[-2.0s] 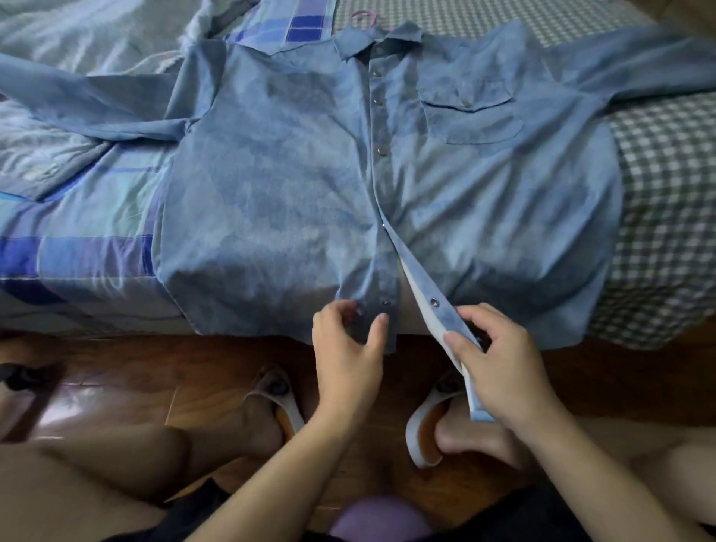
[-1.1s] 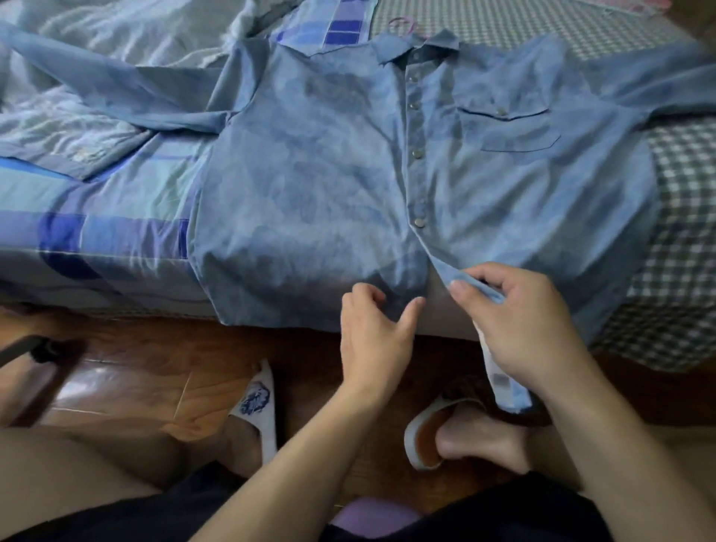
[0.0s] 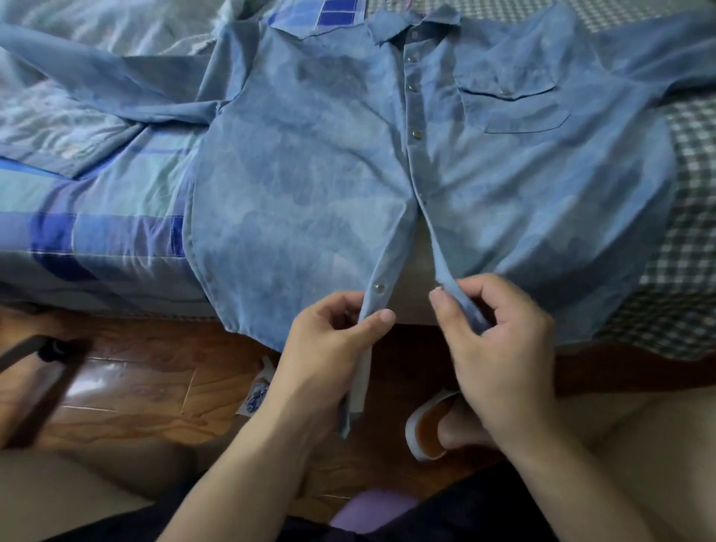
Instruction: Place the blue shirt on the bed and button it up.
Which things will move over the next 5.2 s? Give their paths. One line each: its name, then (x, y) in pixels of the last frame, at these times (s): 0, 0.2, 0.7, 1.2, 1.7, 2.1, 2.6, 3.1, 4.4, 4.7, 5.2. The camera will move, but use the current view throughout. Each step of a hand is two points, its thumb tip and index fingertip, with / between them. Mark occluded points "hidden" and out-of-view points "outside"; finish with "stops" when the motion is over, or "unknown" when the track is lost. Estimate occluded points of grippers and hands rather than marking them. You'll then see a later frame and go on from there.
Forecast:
blue denim shirt: (423, 173) (423, 179) (420, 181) (420, 184) (418, 183) (412, 182) (378, 154) (282, 80) (439, 166) (424, 180) (395, 87)
left hand: (392, 312)/(389, 311) (384, 308)/(387, 308) (391, 307)/(404, 298) (394, 306)/(400, 296) (397, 309)/(408, 304) (404, 380)/(398, 383) (169, 141)/(177, 147) (60, 112)/(65, 108) (354, 166)/(351, 161) (325, 188)/(336, 174) (186, 77)/(184, 86)
right hand: (439, 288)/(449, 302) (427, 299)/(429, 300) (410, 302)/(409, 300) (410, 304)/(408, 303) (422, 298)/(422, 321) (398, 357)/(385, 353) (253, 41)/(248, 35) (124, 71)/(121, 43) outside (378, 48)/(410, 31) outside

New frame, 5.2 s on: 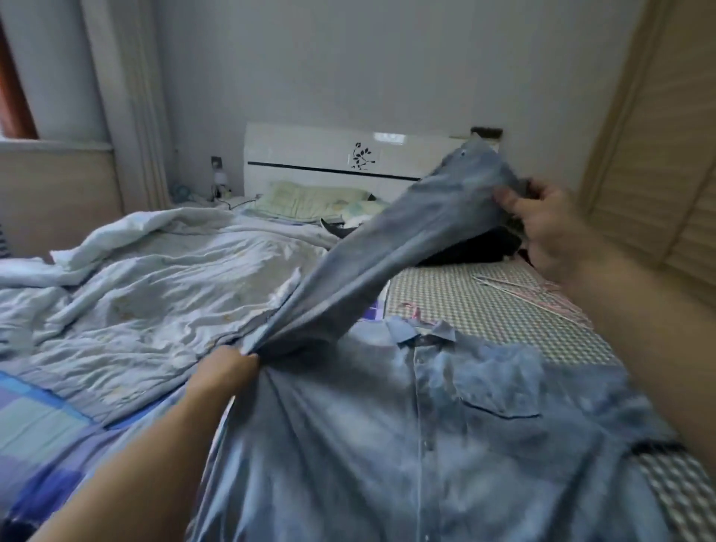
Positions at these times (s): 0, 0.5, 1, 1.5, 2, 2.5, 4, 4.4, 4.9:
blue denim shirt: (423, 430) (427, 478) (423, 493) (429, 470) (429, 478) (440, 482) (440, 492) stops
left hand: (250, 362)/(243, 362) (285, 430)/(294, 389) (252, 414)/(255, 401) (456, 496)/(443, 453) outside outside outside outside outside
right hand: (490, 187)/(491, 186) (533, 432)/(535, 438) (518, 471)/(520, 453) (504, 493)/(495, 478) outside/(441, 483) (467, 508)/(471, 532) (487, 523)/(487, 516) (476, 537)/(482, 531) outside

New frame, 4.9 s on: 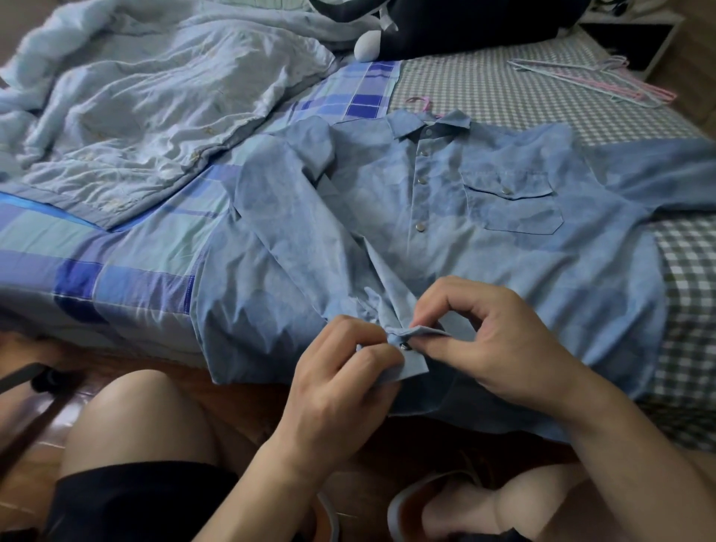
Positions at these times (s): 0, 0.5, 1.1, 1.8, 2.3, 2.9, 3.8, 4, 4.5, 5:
blue denim shirt: (425, 257) (423, 261) (424, 260) (422, 248) (421, 265) (425, 259) (442, 249) (436, 255) (427, 257) (422, 260)
left hand: (389, 343)/(389, 350) (381, 348)/(383, 339) (417, 348)/(433, 308) (450, 260)/(425, 207) (291, 189)/(297, 187) (330, 175)/(328, 180) (247, 242)/(258, 250) (279, 273)/(277, 265) (299, 290)/(290, 303) (292, 309)/(303, 302)
right hand: (409, 336)/(416, 329) (408, 381)/(400, 339) (439, 334)/(421, 307) outside (536, 269)/(518, 260) (397, 213)/(403, 190) (380, 261)/(367, 267) (324, 276)/(309, 268) (325, 288)/(307, 254) (299, 279)/(292, 277)

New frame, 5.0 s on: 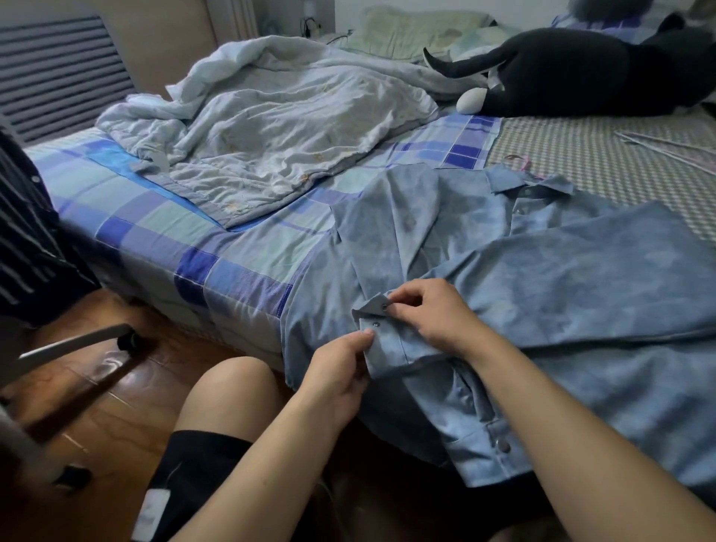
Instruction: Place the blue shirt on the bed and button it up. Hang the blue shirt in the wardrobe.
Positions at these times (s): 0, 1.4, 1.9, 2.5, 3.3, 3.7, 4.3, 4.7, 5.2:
blue denim shirt: (515, 318) (508, 316) (525, 319) (492, 293) (632, 89) hidden hidden hidden hidden
pink plastic hanger: (522, 165) (522, 165) (522, 165) (522, 165) outside hidden hidden hidden hidden
left hand: (375, 336)/(386, 332) (395, 333)/(399, 334) (345, 315)/(339, 320) (451, 201)/(445, 204) (417, 131)/(417, 123) unknown
right hand: (387, 309)/(383, 306) (426, 338)/(397, 332) (441, 317)/(415, 316) (590, 189)/(580, 189) outside unknown

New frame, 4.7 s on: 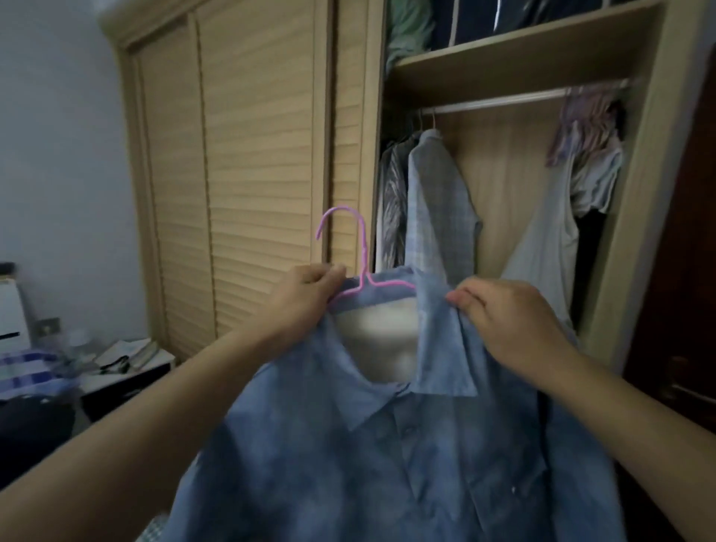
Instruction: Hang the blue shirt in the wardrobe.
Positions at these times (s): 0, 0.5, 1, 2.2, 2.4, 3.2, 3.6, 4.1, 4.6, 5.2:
blue denim shirt: (403, 447) (476, 443) (531, 464) (525, 307) (501, 276) (504, 246) (512, 253) (479, 235) (457, 214) (457, 219)
pink plastic hanger: (365, 275) (509, 278) (536, 288) (529, 153) (504, 129) (498, 137) (502, 151) (470, 137) (444, 121) (437, 136)
left hand: (345, 265)/(346, 299) (416, 307)/(388, 311) (313, 337)/(320, 330) (525, 277)/(522, 308) (513, 316)/(504, 321) (487, 233)/(490, 240) (491, 244)/(481, 244) (464, 210)/(467, 217) (411, 179)/(414, 162) (390, 176)/(389, 163)
right hand: (449, 290)/(465, 316) (547, 324)/(549, 343) (592, 306)/(605, 326) (545, 180)/(545, 176) (518, 142)/(512, 140) (519, 141)/(528, 137) (516, 153)/(516, 154) (470, 141)/(474, 141) (459, 131)/(464, 135) (458, 159)/(463, 151)

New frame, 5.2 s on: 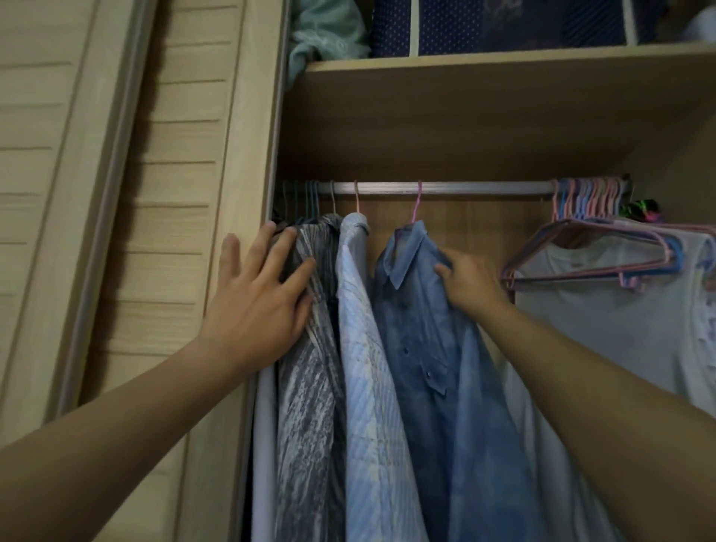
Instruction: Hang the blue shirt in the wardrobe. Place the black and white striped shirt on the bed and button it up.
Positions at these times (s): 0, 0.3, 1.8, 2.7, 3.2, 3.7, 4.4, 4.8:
blue denim shirt: (447, 391) (419, 409) outside hidden hidden hidden hidden hidden
pink plastic hanger: (415, 215) (369, 212) hidden hidden hidden hidden hidden hidden
right hand: (437, 267)/(439, 254) (366, 264)/(374, 247) unknown

